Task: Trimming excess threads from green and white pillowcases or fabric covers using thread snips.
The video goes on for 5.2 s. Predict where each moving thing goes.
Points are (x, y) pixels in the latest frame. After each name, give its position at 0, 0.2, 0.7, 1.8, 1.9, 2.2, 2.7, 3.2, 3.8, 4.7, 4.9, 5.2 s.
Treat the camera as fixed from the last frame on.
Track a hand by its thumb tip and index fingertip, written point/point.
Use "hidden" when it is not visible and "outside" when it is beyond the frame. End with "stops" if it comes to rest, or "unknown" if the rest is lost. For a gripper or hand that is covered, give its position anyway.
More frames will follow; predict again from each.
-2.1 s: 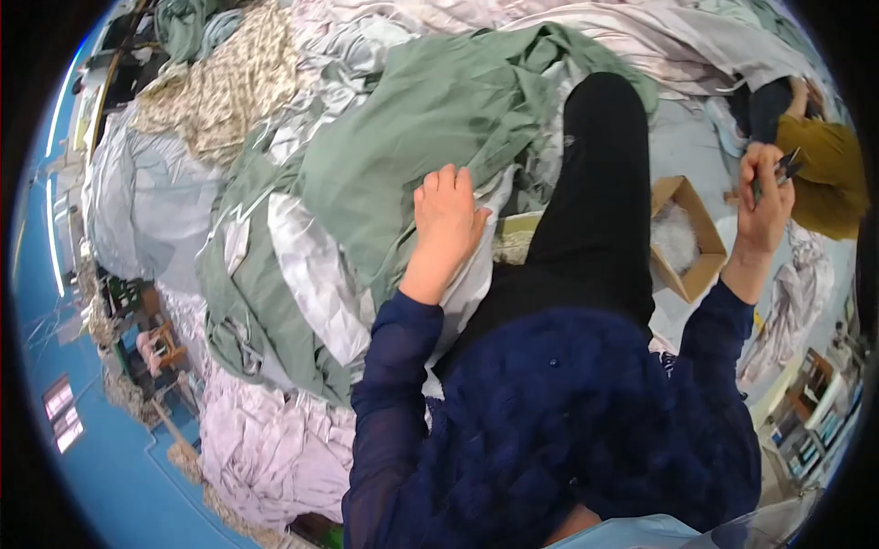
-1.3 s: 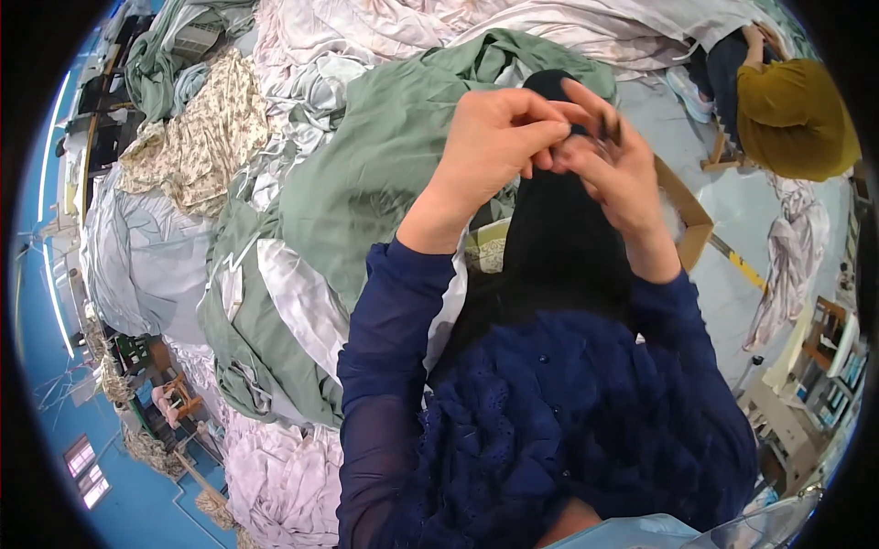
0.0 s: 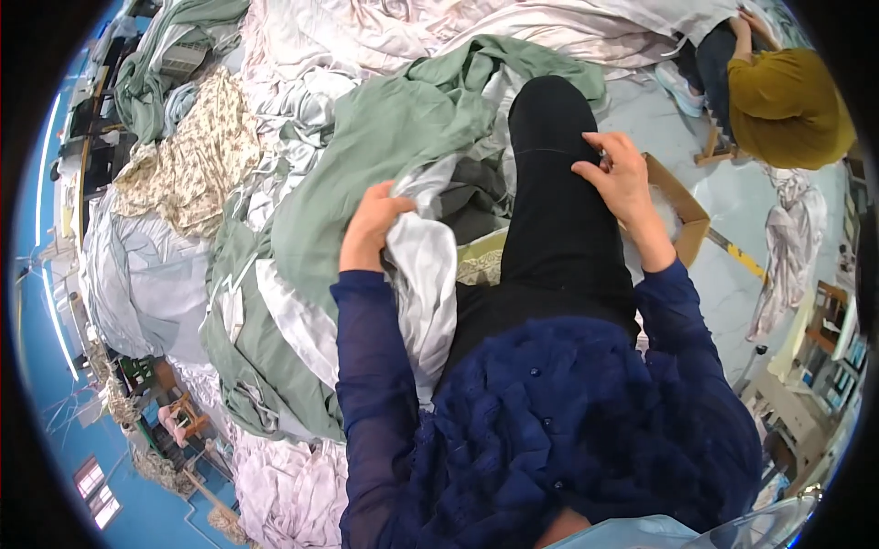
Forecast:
green and white fabric cover: (391, 144) (378, 152) (343, 185) (324, 270) (322, 272) (335, 253) (329, 257) (339, 261) (337, 265) (339, 261) stops
black thread snips: (604, 159) (587, 155) (744, 245) (432, 173) (433, 169) (440, 134) (464, 122) (438, 234) (473, 237) (384, 319) stops
left hand: (412, 203)/(418, 190) (369, 209)/(372, 188) (329, 260)/(329, 226) (284, 463)/(271, 445) (287, 457)/(276, 442) (317, 395)/(303, 383) (370, 321)/(354, 318) (371, 325)/(380, 325) stops
right hand: (586, 165)/(589, 138) (583, 163)/(586, 155) (741, 240)/(750, 237) (434, 180)/(405, 174) (438, 174)/(409, 167) (440, 144)/(412, 134) (466, 141)/(448, 138) (438, 265)/(424, 247) (461, 246)/(478, 238) (392, 320)/(371, 310) stops

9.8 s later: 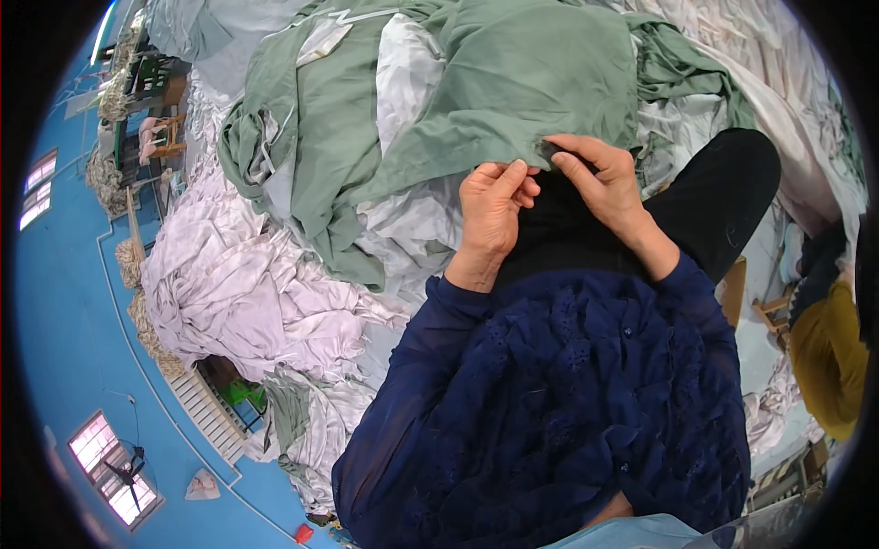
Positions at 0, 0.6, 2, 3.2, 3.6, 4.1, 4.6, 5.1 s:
green and white fabric cover: (534, 77) (523, 77) (530, 73) (537, 70) (536, 71) (538, 71) (538, 72) (549, 65)
black thread snips: (554, 151) (557, 113) (542, 147) (543, 159) (538, 162) (550, 154) (558, 165) (590, 136)
left hand: (518, 161)/(522, 165) (531, 175)/(533, 176) (509, 166)/(512, 166) (513, 165)/(516, 169) (514, 166)/(516, 167) (516, 166)/(517, 169) (482, 157)/(487, 165) (533, 145)/(533, 130)
right hand: (560, 160)/(551, 140) (537, 114)/(547, 117) (528, 158)/(532, 154) (546, 167)/(538, 149) (543, 169)/(536, 152) (552, 159)/(545, 144) (559, 180)/(556, 151) (575, 144)/(582, 139)

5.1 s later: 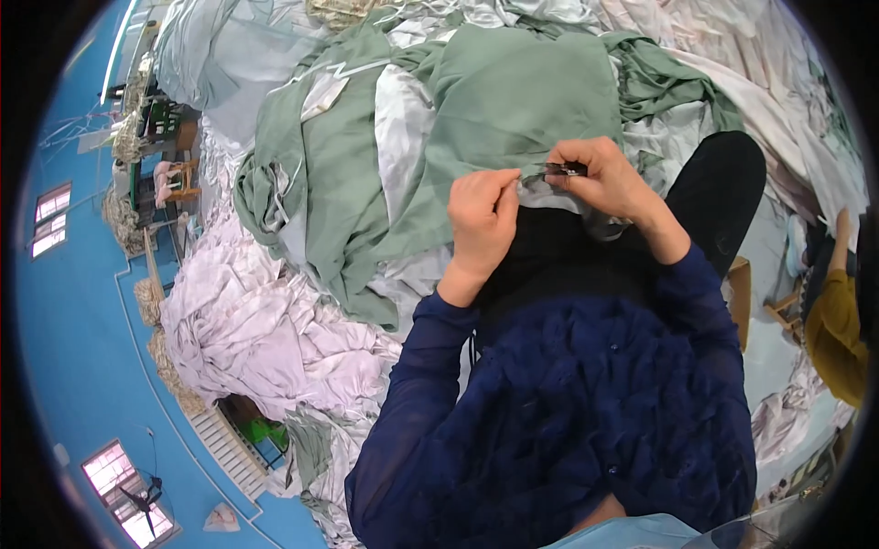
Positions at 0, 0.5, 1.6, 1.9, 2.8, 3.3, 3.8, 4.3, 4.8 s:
green and white fabric cover: (522, 107) (524, 90) (527, 88) (529, 88) (530, 89) (532, 97) (525, 92) (512, 93) (539, 83)
black thread snips: (567, 169) (550, 135) (537, 154) (540, 155) (572, 134) (619, 150) (593, 156) (618, 123) (635, 139)
left hand: (515, 184)/(512, 171) (515, 163)/(514, 155) (513, 152)/(522, 158) (514, 152)/(524, 159) (508, 154)/(515, 153) (388, 164)/(396, 163) (349, 185)/(356, 187) (376, 174)/(382, 178) (565, 180)/(569, 143)
right hand: (554, 179)/(560, 173) (545, 147)/(553, 141) (541, 161)/(538, 144) (543, 161)/(540, 146) (568, 144)/(568, 130) (606, 147)/(605, 137) (579, 160)/(576, 155) (593, 125)/(592, 132) (617, 140)/(613, 139)

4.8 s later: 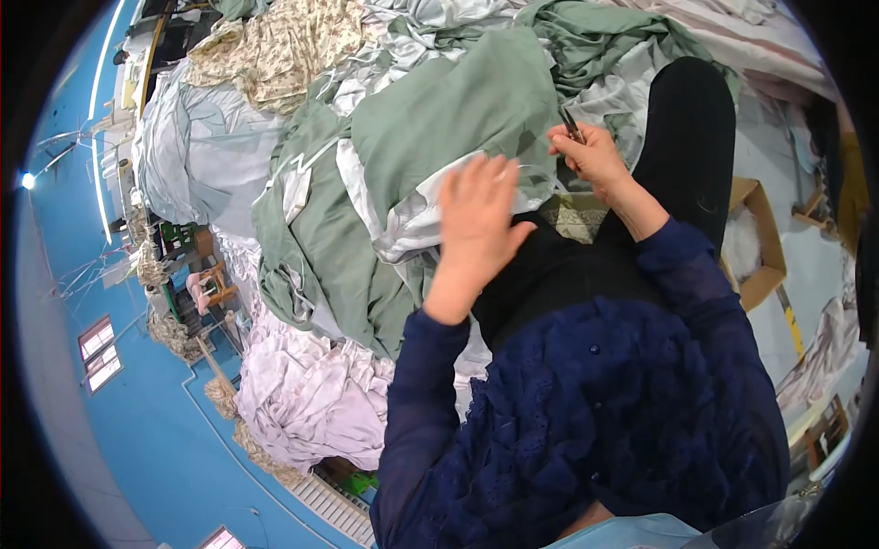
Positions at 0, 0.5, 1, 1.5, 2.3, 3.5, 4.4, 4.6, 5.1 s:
green and white fabric cover: (453, 121) (442, 149) (365, 232) (304, 190) (520, 90) (441, 88) (315, 147) (304, 154) (362, 165)
black thread snips: (571, 126) (535, 139) (560, 78) hidden hidden outside (438, 121) (408, 131) (433, 124)
left hand: (510, 210)/(496, 177) (351, 321)/(333, 299) (188, 482)/(176, 462) (241, 459)/(239, 456) (271, 424)/(263, 426) (331, 411)/(325, 404) (347, 476)/(356, 473) (365, 502)/(375, 496) (370, 446)/(382, 443)
right hand: (553, 137)/(550, 137) (524, 158)/(516, 147) (553, 90)/(544, 79) unknown

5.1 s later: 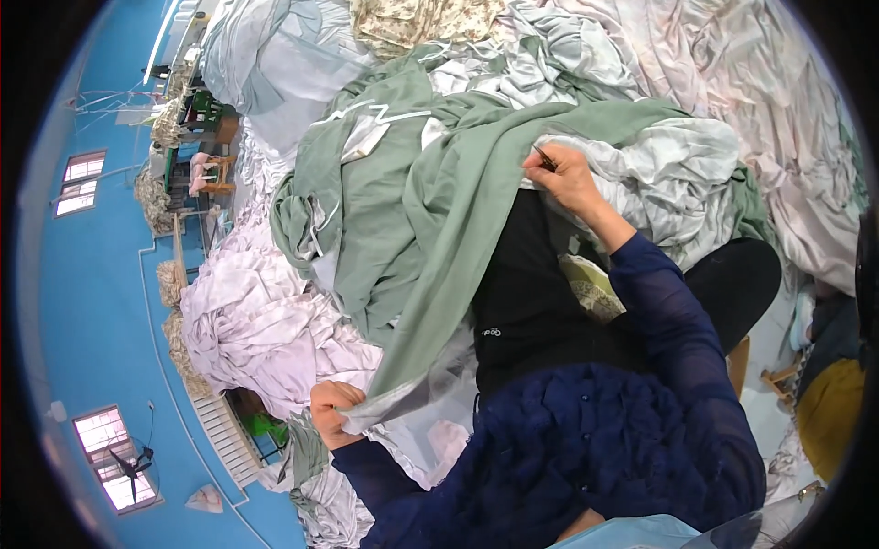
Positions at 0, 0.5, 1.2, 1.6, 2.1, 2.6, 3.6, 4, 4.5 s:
green and white fabric cover: (488, 165) (495, 170) (510, 130) (510, 130) (510, 130) (510, 130) (481, 234) (557, 235) (645, 222)
black thread snips: (545, 161) (567, 159) (558, 178) (600, 159) (766, 247) (735, 424) hidden hidden hidden
left hand: (347, 417)/(355, 417) (363, 395)/(369, 392) (521, 210)/(510, 177) (533, 192)/(517, 156) (525, 189)/(521, 168) (501, 221)/(476, 187) (517, 342)/(510, 330) (590, 342)/(588, 307) (491, 269)/(489, 257)
right hand: (530, 170)/(532, 168) (548, 168)/(550, 167) (545, 186)/(548, 185) (571, 172)/(572, 176) (737, 240)/(739, 246) (731, 413)/(727, 421) (554, 353)/(562, 279) (818, 356)/(820, 317) unknown

